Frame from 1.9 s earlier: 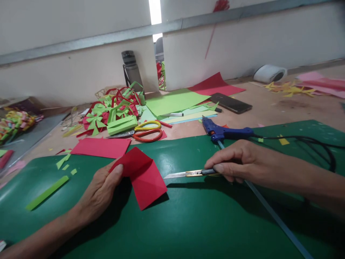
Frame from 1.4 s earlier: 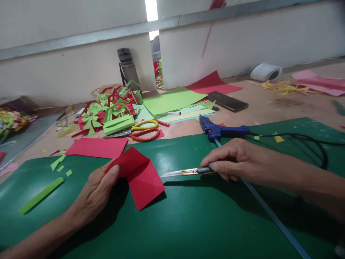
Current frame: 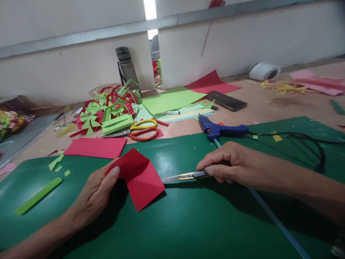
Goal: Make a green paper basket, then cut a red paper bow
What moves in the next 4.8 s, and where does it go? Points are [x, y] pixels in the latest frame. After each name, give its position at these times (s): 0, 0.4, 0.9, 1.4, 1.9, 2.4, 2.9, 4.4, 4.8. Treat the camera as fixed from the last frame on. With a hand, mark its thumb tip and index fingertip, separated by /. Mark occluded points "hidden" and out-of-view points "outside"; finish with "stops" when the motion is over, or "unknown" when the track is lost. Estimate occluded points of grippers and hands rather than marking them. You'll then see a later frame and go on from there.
utility knife: [188, 176] [188, 184] [186, 177] [180, 175] [192, 166] [194, 177] [190, 181] [151, 181] [153, 176]
red paper piece: [139, 176] [149, 188] [150, 185] [138, 179] [141, 178] [142, 179] [142, 179] [122, 184] [124, 184]
left hand: [123, 167]/[131, 171] [135, 192]/[153, 172] [140, 194]/[154, 174] [126, 172]/[143, 165] [122, 167]/[136, 164] [123, 166]/[134, 167] [124, 166]/[137, 165] [115, 182]/[117, 185] [118, 182]/[115, 182]
right hand: [205, 173]/[197, 181] [204, 179]/[198, 188] [200, 172]/[197, 184] [194, 174]/[189, 179] [207, 164]/[205, 175] [213, 171]/[210, 184] [208, 175]/[205, 190] [159, 177]/[166, 181] [161, 171]/[165, 176]

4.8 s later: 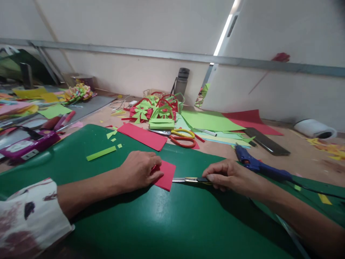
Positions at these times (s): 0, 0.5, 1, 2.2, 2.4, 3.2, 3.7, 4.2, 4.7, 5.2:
utility knife: [193, 180] [194, 180] [192, 185] [187, 190] [184, 192] [185, 201] [198, 170] [209, 164] [206, 169] [211, 186]
red paper piece: [165, 175] [163, 180] [161, 180] [162, 180] [162, 180] [163, 180] [166, 181] [165, 181] [171, 179] [174, 179]
left hand: [162, 171]/[157, 170] [167, 169]/[168, 170] [167, 168]/[166, 171] [166, 168]/[167, 171] [167, 168]/[166, 171] [165, 168]/[167, 168] [163, 171]/[153, 172] [167, 182]/[166, 178] [170, 169]/[164, 167] [174, 174]/[172, 175]
right hand: [204, 178]/[203, 184] [206, 179]/[205, 185] [203, 183]/[203, 191] [198, 188]/[197, 198] [196, 189]/[197, 201] [200, 198]/[201, 209] [211, 174]/[205, 176] [222, 169]/[214, 170] [220, 174]/[214, 177] [225, 186]/[225, 196]

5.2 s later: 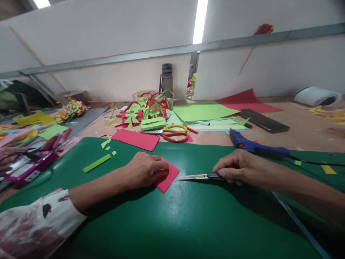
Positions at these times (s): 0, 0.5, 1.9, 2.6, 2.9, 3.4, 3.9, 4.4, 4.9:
utility knife: [203, 176] [202, 165] [203, 177] [192, 178] [192, 179] [185, 179] [178, 183] [173, 184] [188, 159]
left hand: [166, 171]/[166, 172] [168, 172]/[163, 172] [161, 164]/[166, 165] [161, 165]/[168, 166] [163, 166]/[167, 166] [162, 166]/[167, 167] [162, 164]/[166, 168] [163, 166]/[166, 168] [162, 164]/[167, 164]
right hand: [215, 175]/[218, 184] [216, 165]/[212, 169] [215, 176]/[213, 185] [205, 178]/[213, 190] [203, 179]/[208, 190] [197, 179]/[202, 190] [194, 183]/[197, 196] [190, 184]/[195, 197] [203, 162]/[200, 166]

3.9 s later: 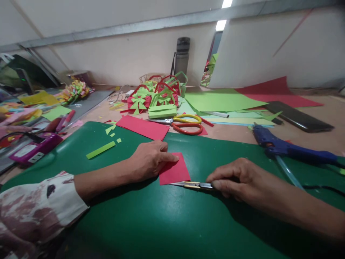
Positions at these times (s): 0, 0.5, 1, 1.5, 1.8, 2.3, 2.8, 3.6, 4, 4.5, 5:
utility knife: [195, 185] [188, 186] [208, 157] [226, 140] [231, 139] stops
red paper piece: [174, 169] [173, 169] [175, 171] [176, 169] [177, 168] [177, 171] [190, 161] [209, 162] [210, 147] [214, 145] [221, 156]
red paper piece: hidden hidden hidden hidden hidden hidden [185, 176] [186, 177] [182, 166] [186, 168] [194, 159]
left hand: [172, 158]/[176, 162] [174, 160]/[177, 162] [172, 159]/[177, 158] [173, 160]/[175, 147] [178, 175]/[176, 147] [177, 171]/[175, 159] [193, 164]/[201, 137] [220, 156]/[217, 162] [180, 139]/[175, 142] [177, 163]/[178, 157] [202, 157]/[197, 152]
right hand: [211, 184]/[214, 200] [206, 185]/[211, 200] [225, 161]/[219, 165] [239, 144]/[234, 137] [229, 153]/[221, 146] [228, 158]/[219, 151] [227, 159]/[218, 151] [224, 160]/[226, 167] [225, 148]/[230, 157] [230, 149]/[237, 156] [236, 162]/[247, 169]

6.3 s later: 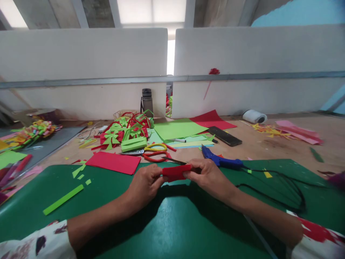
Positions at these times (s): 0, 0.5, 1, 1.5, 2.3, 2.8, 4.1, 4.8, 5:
red paper piece: [176, 172] [175, 176] [175, 176] [175, 177] [175, 181] [173, 185] [171, 209] [177, 211] [177, 202]
red paper piece: [174, 178] [174, 181] hidden hidden hidden hidden [112, 185] stops
left hand: [166, 177]/[169, 181] [167, 179]/[173, 182] [165, 179]/[174, 180] [165, 177]/[170, 183] [168, 171]/[163, 184] [168, 180]/[167, 185] [109, 171]/[106, 168] [167, 208]/[165, 206] [169, 197]/[173, 193]
right hand: [185, 173]/[184, 180] [184, 179]/[182, 181] [185, 178]/[183, 182] [185, 177]/[186, 184] [182, 175]/[192, 185] [181, 178]/[190, 186] [176, 205]/[179, 197] [184, 197]/[181, 196] [180, 195]/[171, 174]

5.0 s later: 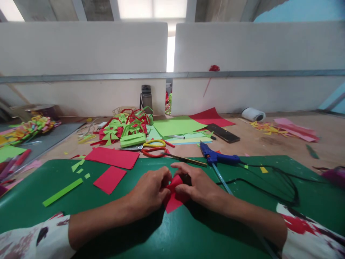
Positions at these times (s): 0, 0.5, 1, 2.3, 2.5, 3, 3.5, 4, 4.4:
red paper piece: [175, 194] [176, 165] [176, 168] [180, 169] stops
left hand: [167, 189]/[171, 186] [174, 158]/[181, 161] [173, 162]/[181, 160] [181, 170]/[188, 171] stops
right hand: [177, 188]/[169, 168] [186, 159]/[184, 146] [185, 173]/[176, 176] [183, 166]/[189, 175] stops

